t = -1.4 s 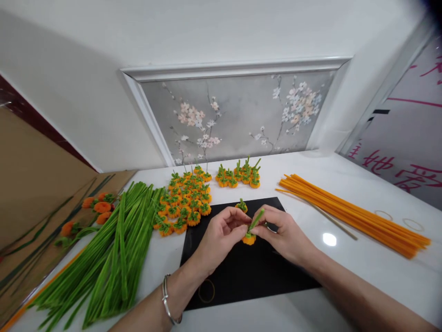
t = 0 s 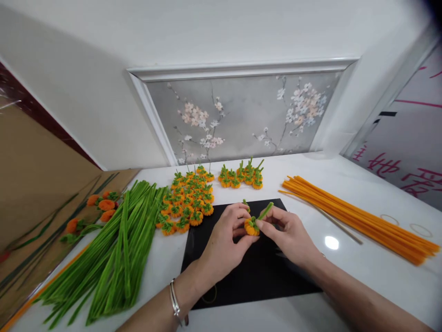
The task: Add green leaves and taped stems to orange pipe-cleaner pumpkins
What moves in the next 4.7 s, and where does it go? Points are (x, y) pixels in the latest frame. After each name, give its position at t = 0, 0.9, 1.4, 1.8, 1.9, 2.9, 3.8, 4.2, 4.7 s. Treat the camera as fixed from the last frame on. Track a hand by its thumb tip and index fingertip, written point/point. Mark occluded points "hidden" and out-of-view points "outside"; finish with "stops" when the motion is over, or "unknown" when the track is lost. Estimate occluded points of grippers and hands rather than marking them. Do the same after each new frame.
left hand: (258, 237)/(253, 222) (256, 228)/(251, 220) (259, 233)/(257, 224) (256, 231)/(256, 228) (254, 231)/(256, 228) (257, 232)/(253, 222) (250, 223)/(255, 227) (249, 234)/(256, 238) (250, 235)/(256, 231)
right hand: (258, 220)/(262, 227) (259, 223)/(262, 232) (259, 224)/(260, 231) (257, 225)/(261, 231) (257, 223)/(260, 230) (259, 224)/(259, 230) (257, 223)/(264, 238) (255, 222)/(260, 237) (254, 223)/(259, 236)

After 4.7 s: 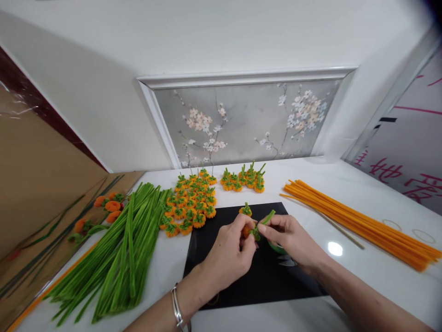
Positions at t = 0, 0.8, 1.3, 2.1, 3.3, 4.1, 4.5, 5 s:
left hand: (253, 237)/(258, 233) (252, 231)/(253, 226) (256, 223)/(252, 225) (254, 236)/(249, 224) (258, 234)/(253, 230) (253, 237)/(251, 228) (253, 240)/(256, 223) (256, 242)/(266, 229)
right hand: (257, 225)/(262, 238) (259, 227)/(258, 236) (263, 231)/(257, 238) (261, 233)/(255, 236) (260, 228)/(259, 237) (260, 233)/(252, 237) (261, 229)/(256, 234) (259, 232)/(244, 232)

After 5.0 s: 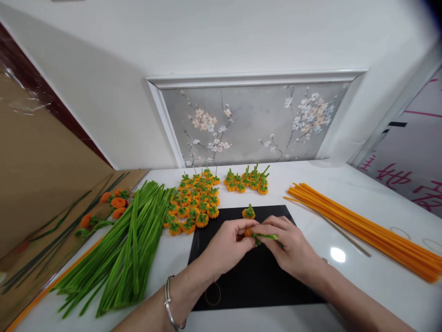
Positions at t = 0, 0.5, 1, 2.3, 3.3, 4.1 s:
orange pipe-cleaner pumpkin with long green stem: (253, 235) (256, 238) (257, 235) (258, 235) (258, 232) (258, 245)
left hand: (261, 243)/(270, 230) (255, 243)/(267, 243) (264, 239)/(277, 228) (261, 231)/(265, 224) (266, 243)/(267, 230) (256, 242)/(260, 239)
right hand: (263, 233)/(248, 233) (264, 235)/(259, 241) (264, 230)/(260, 237) (269, 228)/(262, 236) (267, 228)/(265, 234) (265, 234)/(262, 244)

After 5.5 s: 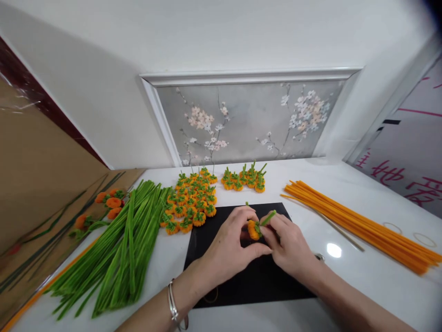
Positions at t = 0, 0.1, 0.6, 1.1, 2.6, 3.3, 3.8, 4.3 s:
orange pipe-cleaner pumpkin with long green stem: (256, 229) (254, 230) (251, 233) (249, 242) (247, 250) (252, 244) (254, 230) (254, 231)
left hand: (270, 252)/(261, 227) (265, 245)/(258, 232) (262, 240)/(259, 239) (260, 243)/(248, 243) (254, 252)/(250, 254) (254, 236)/(258, 228) (259, 232)/(253, 221) (270, 250)/(259, 217)
right hand: (265, 226)/(262, 233) (263, 226)/(261, 233) (261, 231)/(261, 238) (259, 236)/(253, 232) (252, 248)/(256, 246) (258, 234)/(256, 243) (263, 224)/(266, 236) (264, 225)/(267, 235)

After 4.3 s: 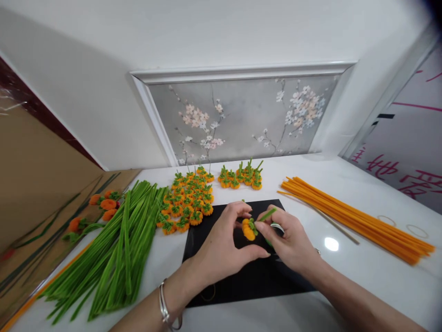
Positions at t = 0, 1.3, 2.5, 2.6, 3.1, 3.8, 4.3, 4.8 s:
orange pipe-cleaner pumpkin with long green stem: (250, 229) (254, 230) (243, 231) (244, 233) (243, 242) (242, 245) (243, 252) (247, 257)
left hand: (266, 248)/(254, 215) (266, 247)/(255, 216) (251, 237)/(251, 231) (249, 237)/(252, 235) (255, 240)/(244, 242) (248, 239)/(239, 250) (254, 245)/(247, 256) (256, 247)/(247, 254)
right hand: (259, 223)/(263, 233) (263, 221)/(263, 231) (254, 226)/(254, 235) (254, 226)/(253, 234) (257, 231)/(252, 235) (256, 235)/(247, 227) (252, 236)/(246, 232) (250, 245)/(251, 244)

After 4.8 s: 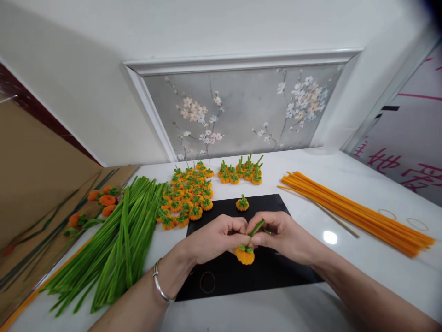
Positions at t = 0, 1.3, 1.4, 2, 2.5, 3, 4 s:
orange pipe-cleaner pumpkin with long green stem: (246, 251) (244, 226) (244, 224) (246, 229) (245, 240) (245, 225) (245, 237)
left hand: (256, 241)/(246, 249) (260, 240)/(253, 211) (256, 232)/(253, 218) (253, 234)/(254, 235) (251, 237)/(256, 238) (251, 229)/(254, 228) (253, 243)/(249, 229)
right hand: (249, 240)/(250, 239) (255, 219)/(256, 224) (255, 219)/(256, 224) (254, 224)/(249, 213) (255, 224)/(251, 233) (256, 218)/(256, 224) (250, 231)/(252, 241)

